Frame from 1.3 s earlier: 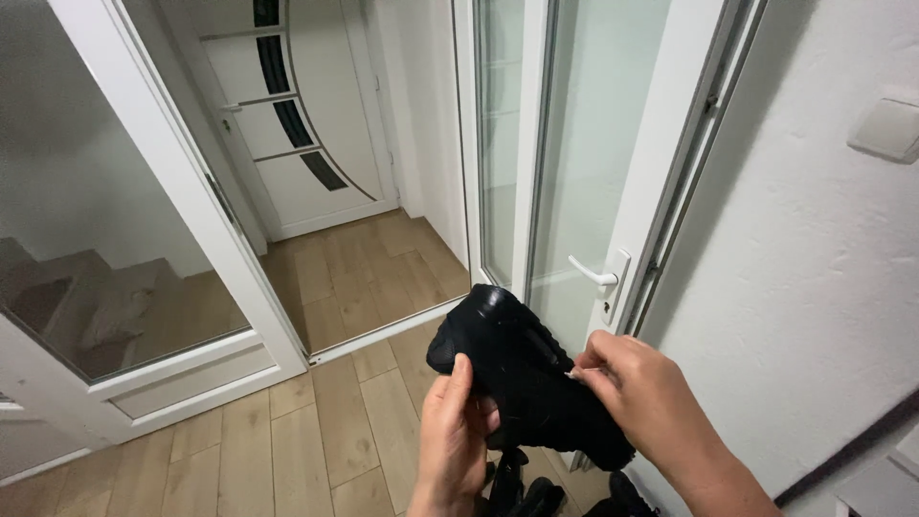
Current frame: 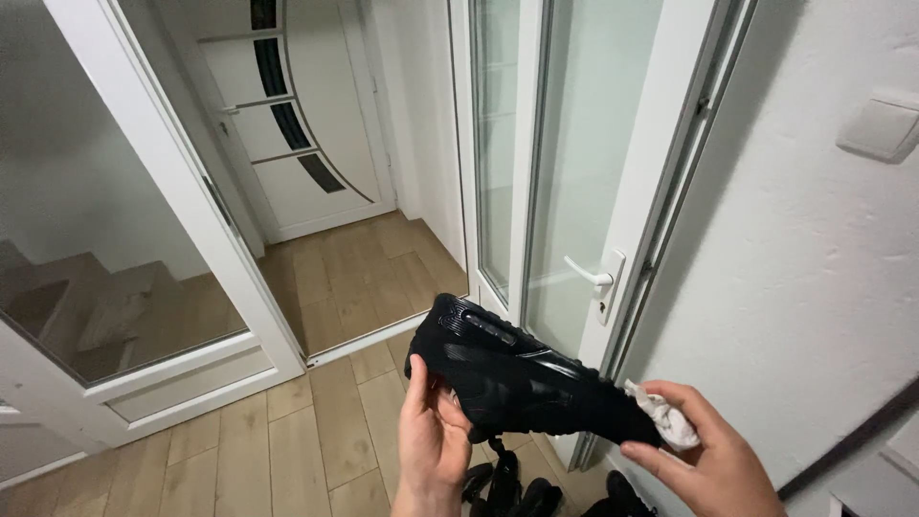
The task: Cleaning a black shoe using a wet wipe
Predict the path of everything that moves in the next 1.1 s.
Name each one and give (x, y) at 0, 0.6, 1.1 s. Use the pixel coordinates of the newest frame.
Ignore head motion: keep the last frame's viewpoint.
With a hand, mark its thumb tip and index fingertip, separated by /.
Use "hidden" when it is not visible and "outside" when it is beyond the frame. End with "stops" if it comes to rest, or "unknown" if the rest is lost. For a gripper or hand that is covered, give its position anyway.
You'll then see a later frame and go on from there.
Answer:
crumpled white wet wipe: (663, 415) (689, 391) (696, 395)
left hand: (416, 359)/(444, 333) (538, 414)/(516, 394) (530, 413)/(512, 396)
right hand: (629, 446)/(639, 394) (656, 407)/(664, 372) (662, 407)/(670, 370)

